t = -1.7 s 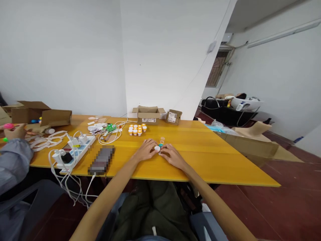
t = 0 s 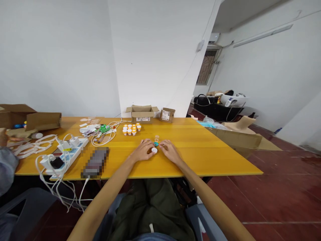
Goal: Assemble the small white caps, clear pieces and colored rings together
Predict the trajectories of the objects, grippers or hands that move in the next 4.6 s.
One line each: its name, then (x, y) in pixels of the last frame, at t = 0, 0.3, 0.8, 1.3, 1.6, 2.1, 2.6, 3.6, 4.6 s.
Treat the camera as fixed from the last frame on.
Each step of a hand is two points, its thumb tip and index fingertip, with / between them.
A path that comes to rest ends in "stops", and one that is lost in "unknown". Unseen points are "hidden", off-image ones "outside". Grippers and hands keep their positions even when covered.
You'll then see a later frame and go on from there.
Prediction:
white round cap: (154, 150) (154, 150) (149, 141) (142, 138) (141, 140) (145, 139) stops
teal plastic ring: (156, 144) (156, 144) (156, 144) (156, 146) (156, 146) (154, 150) stops
left hand: (154, 153)/(156, 151) (154, 153)/(156, 152) (150, 143)/(150, 141) (142, 140)/(142, 137) (141, 142)/(141, 142) (144, 142)/(145, 142) (147, 143)/(149, 143) (154, 152)/(155, 151) (155, 153)/(155, 152)
right hand: (158, 146)/(156, 148) (157, 146)/(155, 149) (158, 146)/(153, 145) (156, 148)/(154, 150) (156, 147)/(155, 150) (153, 151)/(153, 151) (153, 153)/(152, 152) (161, 149)/(160, 152) (155, 150)/(154, 153)

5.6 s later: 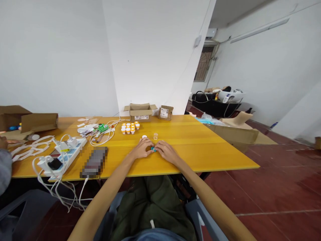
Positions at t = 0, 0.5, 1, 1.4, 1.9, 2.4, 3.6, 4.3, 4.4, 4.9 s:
left hand: (154, 151)/(155, 150) (155, 151)/(155, 150) (149, 146)/(152, 144) (148, 146)/(151, 147) (150, 146)/(150, 147) (150, 143)/(150, 146) (151, 148)/(153, 151) (149, 150)/(153, 150) stops

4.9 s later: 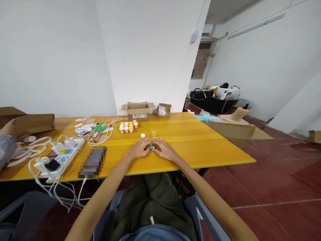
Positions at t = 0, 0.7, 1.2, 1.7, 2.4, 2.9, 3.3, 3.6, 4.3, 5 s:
left hand: (147, 149)/(152, 148) (147, 148)/(151, 148) (147, 148)/(151, 148) (145, 145)/(149, 145) (148, 146)/(150, 144) (150, 148)/(151, 145) (141, 140)/(145, 139) (142, 141)/(145, 142) (151, 146)/(152, 144) (151, 149)/(152, 147)
right hand: (151, 149)/(151, 148) (151, 149)/(151, 149) (151, 149)/(152, 148) (151, 149)/(151, 148) (160, 140)/(156, 140) (160, 142)/(156, 141) (158, 142)/(155, 144) (157, 143)/(155, 145) (155, 144)/(152, 145) (153, 147)/(152, 148)

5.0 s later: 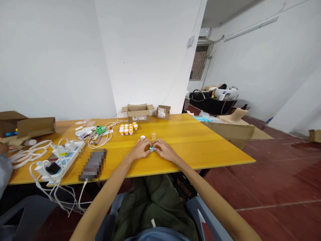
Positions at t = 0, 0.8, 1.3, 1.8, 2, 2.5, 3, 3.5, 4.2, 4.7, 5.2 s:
left hand: (152, 151)/(152, 149) (152, 151)/(151, 149) (153, 151)/(152, 149) (152, 151)/(152, 149) (152, 151)/(152, 149) (153, 151)/(152, 150) (152, 151)/(152, 149) (151, 150)/(152, 148) (145, 143)/(147, 142) (144, 142)/(145, 145) (144, 142)/(144, 145)
right hand: (153, 148)/(152, 150) (153, 148)/(152, 150) (153, 148)/(152, 150) (153, 148)/(152, 150) (153, 148)/(152, 150) (154, 148)/(152, 150) (156, 145)/(153, 147) (159, 143)/(156, 143) stops

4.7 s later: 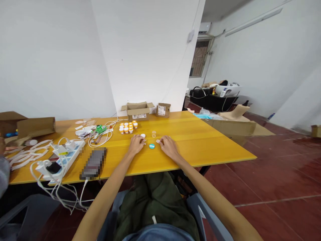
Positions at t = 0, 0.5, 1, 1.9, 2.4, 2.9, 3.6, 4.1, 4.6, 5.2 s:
left hand: (144, 140)/(145, 143) (144, 140)/(144, 143) (144, 138)/(145, 140) (150, 142)/(151, 144) (151, 143)/(152, 142) (143, 139)/(144, 139) (143, 143)/(145, 144) (143, 140)/(144, 141) (143, 141)/(143, 144) (149, 139)/(150, 140)
right hand: (159, 141)/(159, 143) (159, 141)/(158, 143) (154, 143)/(152, 144) (153, 144)/(150, 141) (154, 143)/(153, 145) (158, 142)/(156, 144) (158, 142)/(156, 144) (157, 141)/(155, 144) (157, 141)/(155, 144) (151, 145)/(151, 142)

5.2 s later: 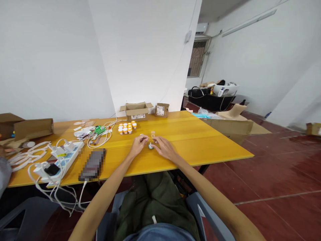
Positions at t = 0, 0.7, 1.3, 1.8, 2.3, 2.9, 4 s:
white round cap: (142, 135) (142, 135) (142, 135) (142, 135) (142, 135) hidden (148, 139)
teal plastic ring: (151, 147) (152, 147) (151, 146) (149, 145) (144, 143) (142, 142) (147, 144)
left hand: (148, 139)/(149, 140) (151, 145)/(152, 142) (152, 149)/(152, 146) (151, 148)/(150, 146) (145, 144)/(144, 143) (143, 143)/(142, 142) (148, 146)/(147, 144)
right hand: (151, 145)/(150, 142) (156, 141)/(155, 143) (155, 148)/(155, 149) (160, 142)/(158, 142) (156, 137)/(152, 137) (143, 139)/(141, 140) (148, 138)/(150, 141)

